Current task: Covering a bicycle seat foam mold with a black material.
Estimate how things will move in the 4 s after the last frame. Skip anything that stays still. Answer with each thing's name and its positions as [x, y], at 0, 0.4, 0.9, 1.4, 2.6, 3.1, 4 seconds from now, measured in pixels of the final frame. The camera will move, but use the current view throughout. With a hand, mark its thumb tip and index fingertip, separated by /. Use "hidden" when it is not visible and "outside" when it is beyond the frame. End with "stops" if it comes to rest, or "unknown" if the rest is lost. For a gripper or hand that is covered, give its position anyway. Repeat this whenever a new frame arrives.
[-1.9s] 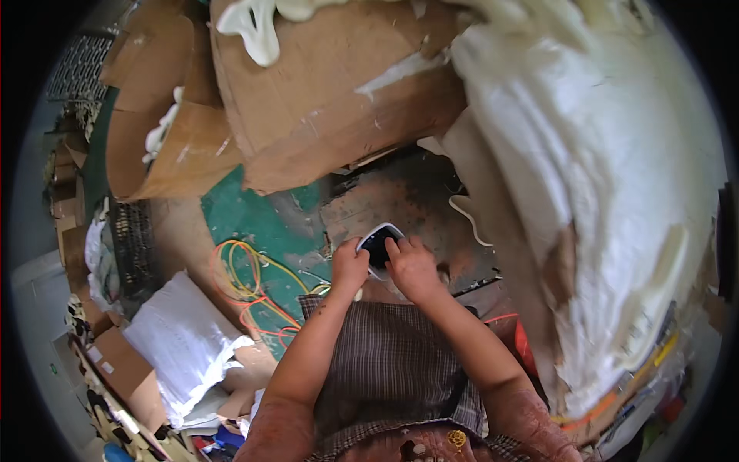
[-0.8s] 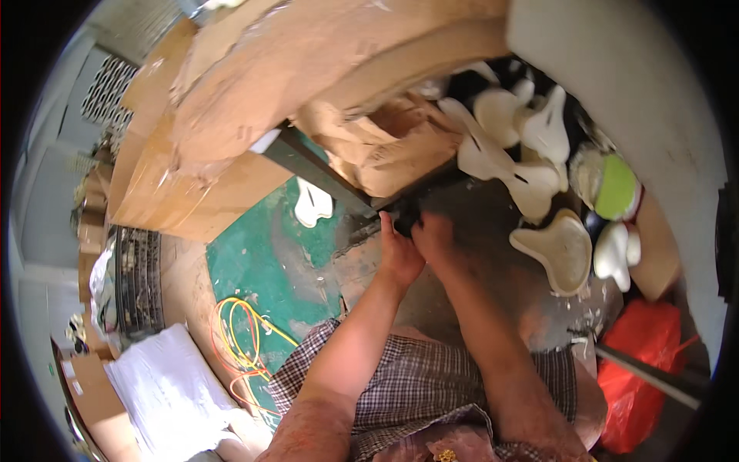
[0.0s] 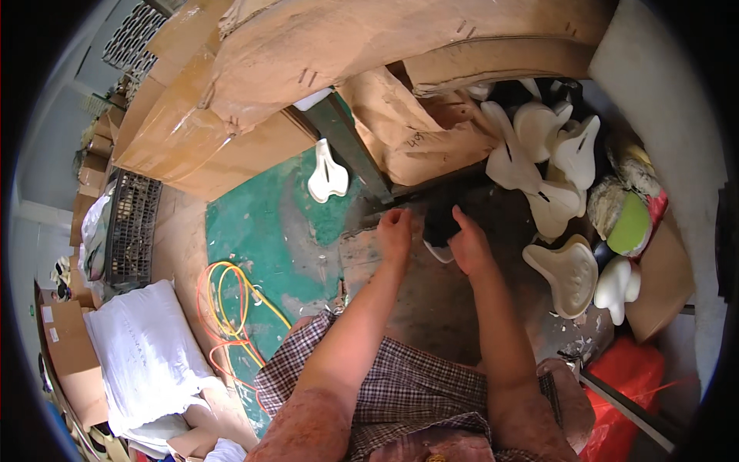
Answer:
black cloth: [440, 224] [441, 231] [418, 234] [443, 260] [442, 218] [438, 230] [420, 241]
left hand: [408, 211]/[406, 210] [439, 202]/[436, 197] [402, 185]/[399, 205] [425, 211]/[443, 211] [434, 205]/[442, 206] [424, 211]/[433, 210] [415, 218]/[414, 217]
right hand: [456, 208]/[444, 208] [445, 207]/[448, 208] [434, 227]/[440, 213] [428, 197]/[435, 211] [463, 177]/[458, 191] [434, 186]/[433, 198] [409, 205]/[421, 212]

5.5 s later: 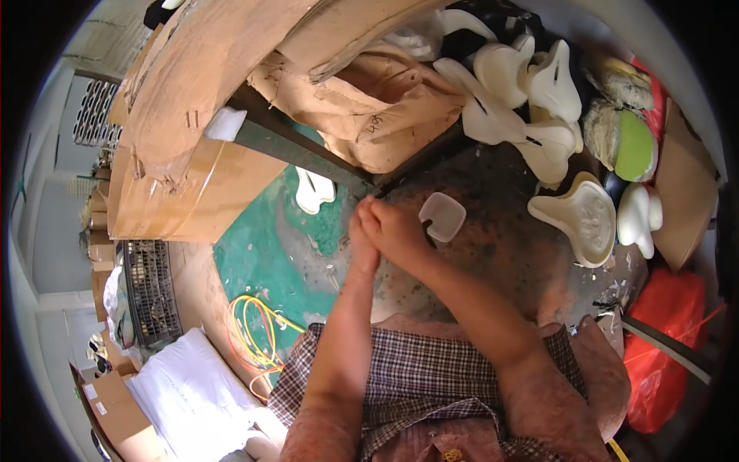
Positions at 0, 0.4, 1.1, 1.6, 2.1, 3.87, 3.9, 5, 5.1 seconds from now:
black cloth: [427, 232] [385, 204] [401, 230] [392, 245] [431, 215] [379, 190] [391, 180] [399, 183] [410, 182]
left hand: [375, 202]/[382, 204] [387, 205]/[386, 206] [395, 209]/[398, 212] [384, 198]/[388, 203] [376, 211]/[377, 204] [343, 199]/[383, 187] [349, 200]/[390, 185] [379, 196]/[401, 182] [374, 194]/[395, 181]
right hand: [364, 211]/[377, 216] [393, 219]/[383, 197] [402, 222]/[416, 214] [388, 240]/[397, 235] [420, 189]/[424, 181] [377, 192]/[383, 191] [387, 181]/[394, 184] [392, 180]/[404, 191] [403, 164]/[411, 174]

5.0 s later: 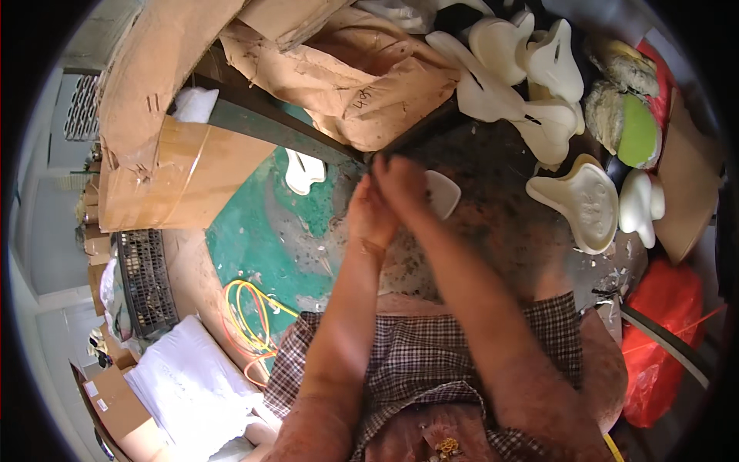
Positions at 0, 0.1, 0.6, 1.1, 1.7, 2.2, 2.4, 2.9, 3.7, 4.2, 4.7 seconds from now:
black cloth: [382, 162] [394, 161] [395, 220] [337, 208] [360, 213] [387, 256] [388, 259] [365, 228] [368, 218] [368, 212] [410, 217]
left hand: [361, 176]/[384, 161] [355, 174]/[377, 160] [388, 189]/[384, 198] [354, 202]/[357, 205] [353, 215]/[366, 209] [365, 263]/[376, 250] [368, 254]/[377, 242] [351, 176]/[361, 188] [358, 185]/[370, 198] [361, 186]/[375, 187] [333, 183]/[357, 201]
right hand: [375, 159]/[387, 170] [385, 141]/[395, 151] [337, 232]/[349, 225] [348, 212]/[342, 194] [364, 226]/[372, 211] [365, 254]/[379, 250] [362, 245]/[368, 248] [360, 185]/[371, 189] [349, 210]/[370, 198] [353, 185]/[375, 187] [406, 179]/[417, 176]

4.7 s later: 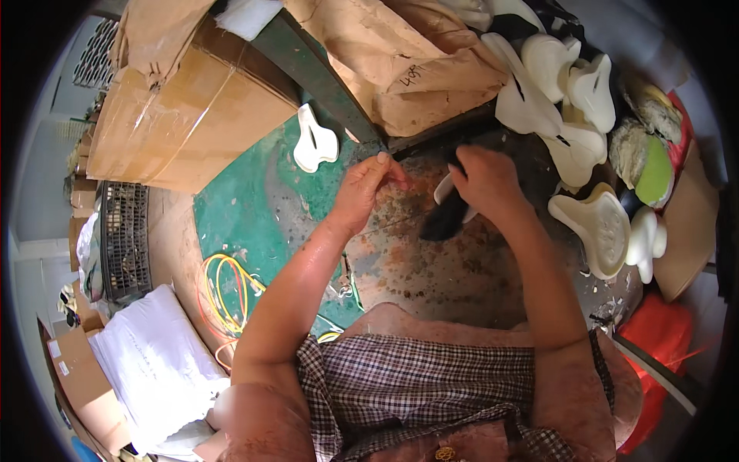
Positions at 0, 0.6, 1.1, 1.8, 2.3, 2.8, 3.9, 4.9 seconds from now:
black cloth: [448, 208] [426, 182] [434, 211] [443, 196] [436, 180] [451, 200] [397, 183] [410, 165]
left hand: [381, 152]/[400, 178] [412, 176]/[412, 207] [415, 191]/[405, 226] [418, 182]/[411, 215] [417, 176]/[413, 208] [353, 143]/[412, 151] [355, 169]/[413, 175] [397, 175]/[404, 137]
right hand: [452, 168]/[464, 168] [419, 191]/[440, 180] [428, 188]/[425, 197] [425, 192]/[427, 195] [428, 180]/[447, 180] [435, 173]/[444, 183] [406, 193]/[406, 178] [410, 137]/[400, 160]

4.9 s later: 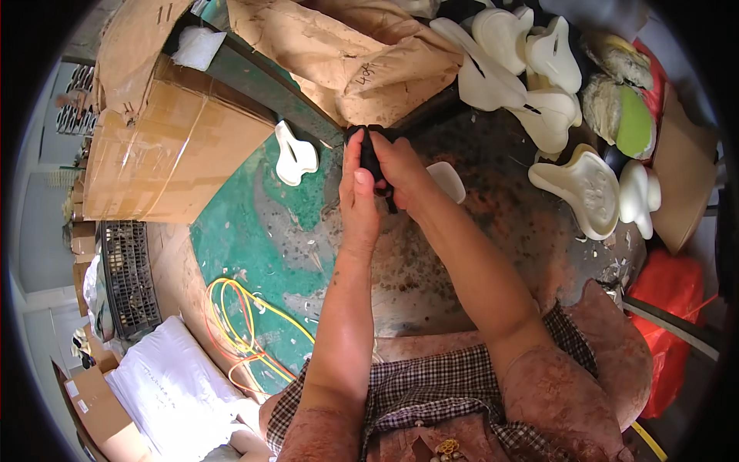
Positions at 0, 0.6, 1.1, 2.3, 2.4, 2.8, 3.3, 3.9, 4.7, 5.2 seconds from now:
black cloth: [372, 159] [350, 173] [389, 161] [439, 179] [434, 193] [403, 191] [389, 193] [304, 201] [310, 195] [378, 147]
left hand: [353, 169]/[361, 134] [309, 184]/[369, 143] [325, 179]/[385, 162] [320, 186]/[376, 158] [320, 190]/[371, 163] [379, 175]/[415, 159] [398, 191]/[419, 180] [287, 198]/[303, 191] [269, 183]/[300, 174] [274, 186]/[336, 160]
right hand: [366, 133]/[361, 157] [333, 179]/[340, 158] [368, 166]/[376, 151] [437, 201]/[444, 197] [420, 185]/[430, 175] [366, 155]/[371, 135] [426, 102]/[393, 104] [333, 233]/[315, 216] [358, 225]/[326, 209] [384, 135]/[380, 111]

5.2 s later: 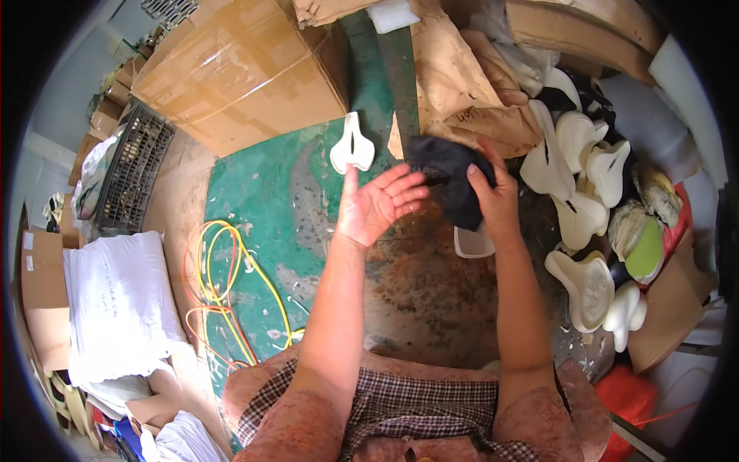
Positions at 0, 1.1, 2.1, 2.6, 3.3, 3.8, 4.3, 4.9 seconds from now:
black cloth: [455, 177] [431, 206] [478, 198] [446, 221] [451, 208] [433, 211] [457, 196] [438, 246]
left hand: [351, 161]/[415, 169] [337, 178]/[397, 151] [350, 178]/[431, 173] [380, 169]/[434, 179] [367, 167]/[437, 171] [351, 175]/[419, 168] [391, 197]/[457, 195] [351, 173]/[406, 163]
right hand: [467, 169]/[470, 150] [436, 163]/[425, 187] [477, 166]/[471, 164] [435, 183]/[448, 194] [460, 171]/[443, 185] [440, 178]/[438, 183] [456, 157]/[463, 173] [414, 205]/[420, 206]

